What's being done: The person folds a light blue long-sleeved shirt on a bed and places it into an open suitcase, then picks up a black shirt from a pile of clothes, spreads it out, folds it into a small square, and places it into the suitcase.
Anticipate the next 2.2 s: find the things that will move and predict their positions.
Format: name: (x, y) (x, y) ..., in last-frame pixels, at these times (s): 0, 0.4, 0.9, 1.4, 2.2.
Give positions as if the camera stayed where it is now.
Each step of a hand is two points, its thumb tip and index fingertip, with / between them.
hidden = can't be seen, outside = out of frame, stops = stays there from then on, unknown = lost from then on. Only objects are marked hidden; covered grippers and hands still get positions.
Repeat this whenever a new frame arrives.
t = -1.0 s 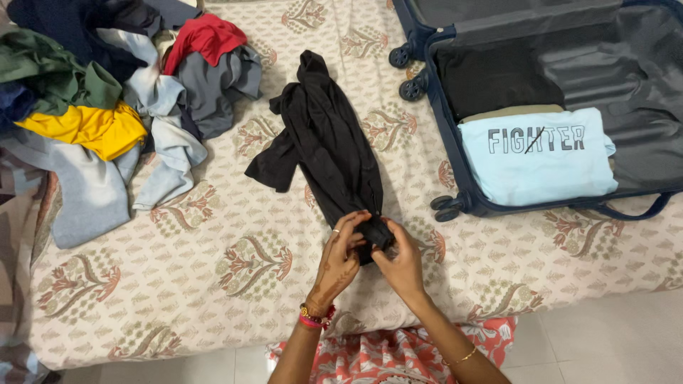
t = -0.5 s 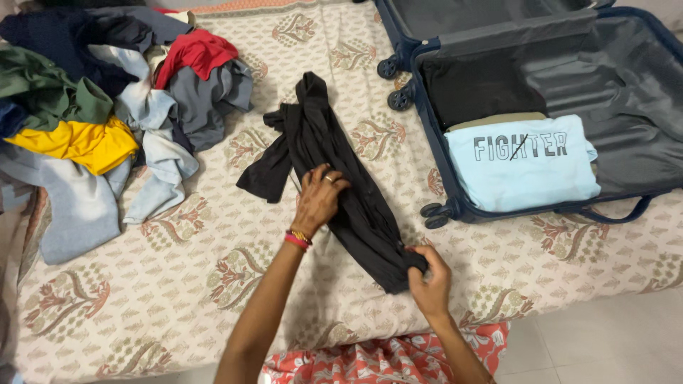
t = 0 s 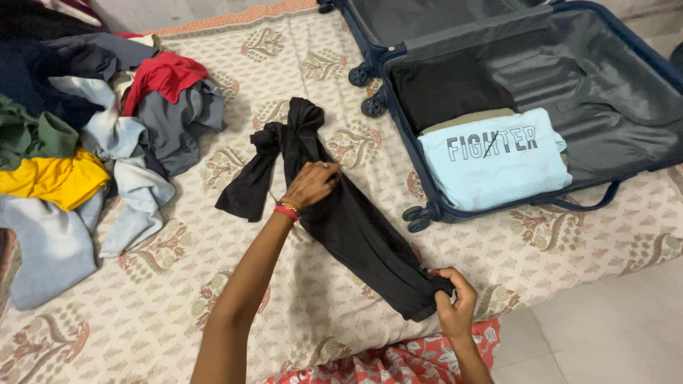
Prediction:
black shirt: (336, 213) (340, 216) (336, 217) (336, 217) (236, 214)
left hand: (332, 183)/(335, 176) (333, 195)/(345, 193) (315, 186)/(329, 180) (320, 188)/(328, 171) (94, 220)/(81, 212)
right hand: (442, 292)/(434, 275) (440, 295)/(434, 276) (451, 289)/(448, 270) (455, 291)/(451, 274) (395, 215)/(390, 194)

